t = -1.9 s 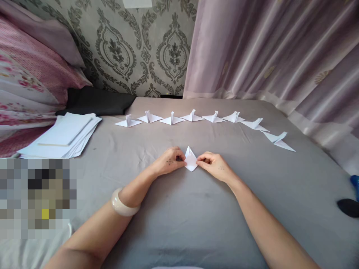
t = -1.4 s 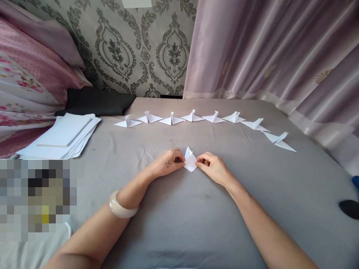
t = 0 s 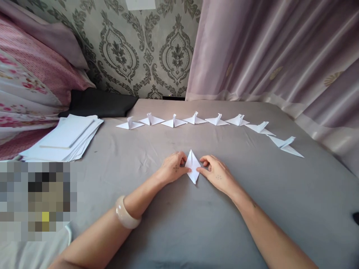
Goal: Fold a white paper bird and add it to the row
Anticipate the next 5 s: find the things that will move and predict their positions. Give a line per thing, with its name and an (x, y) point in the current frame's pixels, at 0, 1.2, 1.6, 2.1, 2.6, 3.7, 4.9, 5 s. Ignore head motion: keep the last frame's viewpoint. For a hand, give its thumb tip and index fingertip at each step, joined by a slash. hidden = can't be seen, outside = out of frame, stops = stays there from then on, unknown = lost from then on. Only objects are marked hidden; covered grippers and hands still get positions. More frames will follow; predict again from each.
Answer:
left hand: (189, 170)/(185, 163) (186, 165)/(192, 166) (190, 171)/(191, 167) (189, 164)/(187, 169) (189, 165)/(187, 167) (178, 165)/(187, 164) (197, 164)/(197, 154) (199, 166)/(199, 155)
right hand: (198, 168)/(200, 162) (208, 167)/(195, 163) (201, 174)/(197, 169) (202, 164)/(200, 170) (200, 162)/(200, 168) (211, 172)/(201, 167) (206, 166)/(202, 167) (206, 164)/(202, 164)

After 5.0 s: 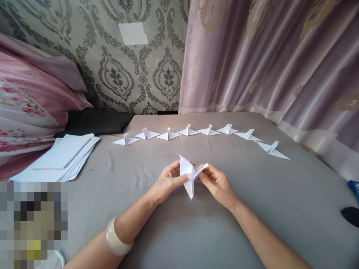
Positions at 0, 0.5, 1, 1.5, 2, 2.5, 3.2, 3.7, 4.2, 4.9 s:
white origami paper bird: (190, 176) (190, 181) (188, 182) (191, 174) (194, 168) (192, 176) (194, 174) (192, 180) (195, 177) (195, 174)
left hand: (193, 176)/(192, 165) (195, 180)/(190, 172) (198, 180)/(192, 176) (198, 183)/(189, 168) (195, 176)/(186, 168) (191, 174)/(191, 174) (187, 172)/(189, 157) (193, 173)/(189, 176) (197, 181)/(192, 174) (193, 176)/(189, 180)
right hand: (199, 173)/(196, 174) (197, 172)/(197, 172) (195, 176)/(193, 174) (196, 174)/(197, 168) (200, 169)/(202, 165) (196, 174)/(194, 170) (197, 174)/(194, 167) (194, 178)/(191, 173) (196, 174)/(193, 171) (197, 173)/(197, 166)

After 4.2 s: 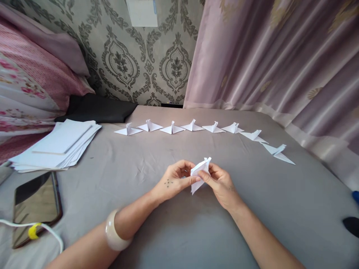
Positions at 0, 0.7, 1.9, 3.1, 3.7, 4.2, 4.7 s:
white origami paper bird: (199, 174) (199, 172) (197, 168) (200, 174) (198, 178) (196, 189) (193, 188)
left hand: (201, 179)/(196, 171) (198, 173)/(192, 176) (194, 167)/(187, 171) (191, 175)/(205, 168) (199, 178)/(207, 179) (205, 182)/(201, 191) (204, 187)/(203, 189)
right hand: (201, 171)/(197, 168) (202, 171)/(201, 163) (203, 171)/(206, 177) (206, 174)/(206, 178) (207, 175)/(209, 177) (207, 173)/(207, 165) (206, 182)/(204, 184)

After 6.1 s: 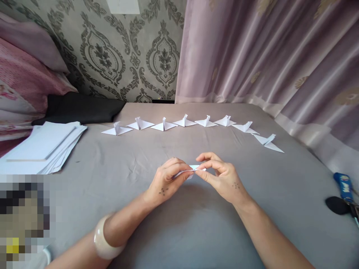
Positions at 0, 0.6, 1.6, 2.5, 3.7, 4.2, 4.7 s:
white origami paper bird: (192, 170) (186, 169) (185, 173) (185, 173) (189, 174) (199, 160) (187, 166)
left hand: (190, 173)/(193, 172) (189, 167)/(185, 166) (181, 171)/(182, 172) (180, 172)/(183, 175) (184, 171)/(181, 172) (187, 168)/(179, 147) (180, 168)/(187, 166)
right hand: (197, 171)/(198, 173) (191, 166)/(193, 159) (192, 174)/(188, 174) (193, 172)/(186, 173) (195, 174)/(195, 167) (203, 162)/(199, 164) (194, 183)/(185, 167)

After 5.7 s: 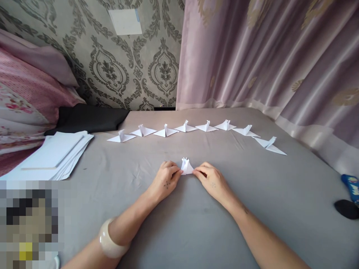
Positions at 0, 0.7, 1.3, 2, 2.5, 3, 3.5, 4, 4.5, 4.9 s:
white origami paper bird: (186, 167) (186, 165) (187, 167) (188, 177) (186, 174) (184, 175) (184, 176) (185, 176) (180, 171) (182, 170)
left hand: (181, 171)/(183, 176) (183, 177)/(187, 179) (175, 175)/(179, 175) (185, 176)/(188, 174) (187, 173)/(190, 169) (188, 173)/(193, 172) (189, 173)/(193, 172) (191, 173)/(193, 175) (180, 164)/(179, 161) (179, 171)/(176, 176)
right hand: (195, 171)/(193, 175) (194, 175)/(186, 174) (202, 175)/(193, 173) (192, 182)/(190, 172) (192, 173)/(189, 173) (191, 168)/(189, 173) (190, 173)/(191, 176) (191, 175)/(194, 176) (185, 181)/(186, 176) (186, 189)/(183, 182)

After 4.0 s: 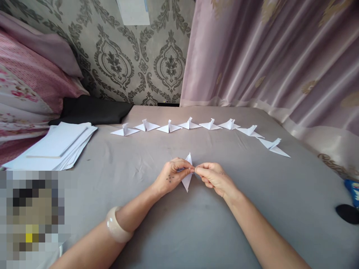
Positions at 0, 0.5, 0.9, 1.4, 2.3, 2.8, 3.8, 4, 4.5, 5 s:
white origami paper bird: (188, 173) (184, 167) (184, 167) (192, 163) (189, 172) stops
left hand: (195, 170)/(196, 172) (184, 160)/(182, 157) (181, 167)/(178, 172) (192, 171)/(191, 165) (190, 169)/(190, 168) (190, 169)/(192, 171) (191, 170)/(194, 171) (191, 170)/(194, 171) (190, 170)/(193, 172) (186, 163)/(188, 165)
right hand: (194, 172)/(197, 173) (188, 177)/(189, 172) (188, 185)/(186, 178) (206, 168)/(198, 165) (196, 171)/(195, 167) (192, 167)/(193, 173) (194, 168)/(193, 174) (193, 167)/(194, 173) (193, 170)/(197, 176) (196, 165)/(198, 172)

